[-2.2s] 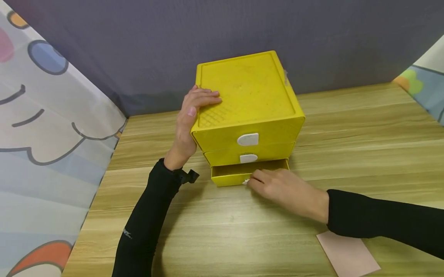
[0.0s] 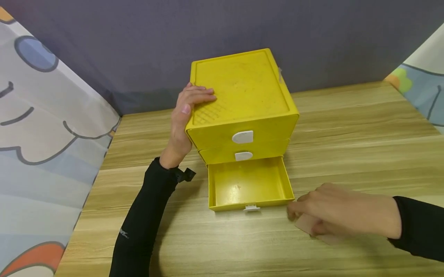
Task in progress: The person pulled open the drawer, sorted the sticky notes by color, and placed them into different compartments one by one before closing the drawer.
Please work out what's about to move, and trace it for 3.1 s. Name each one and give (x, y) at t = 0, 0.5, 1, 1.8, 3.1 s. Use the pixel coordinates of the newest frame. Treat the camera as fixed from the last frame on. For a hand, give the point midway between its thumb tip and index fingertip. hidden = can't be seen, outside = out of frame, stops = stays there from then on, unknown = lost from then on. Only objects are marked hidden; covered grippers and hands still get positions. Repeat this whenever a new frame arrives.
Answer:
pink sticky note pad: (316, 228) (311, 230) (283, 208) (251, 181) (255, 172)

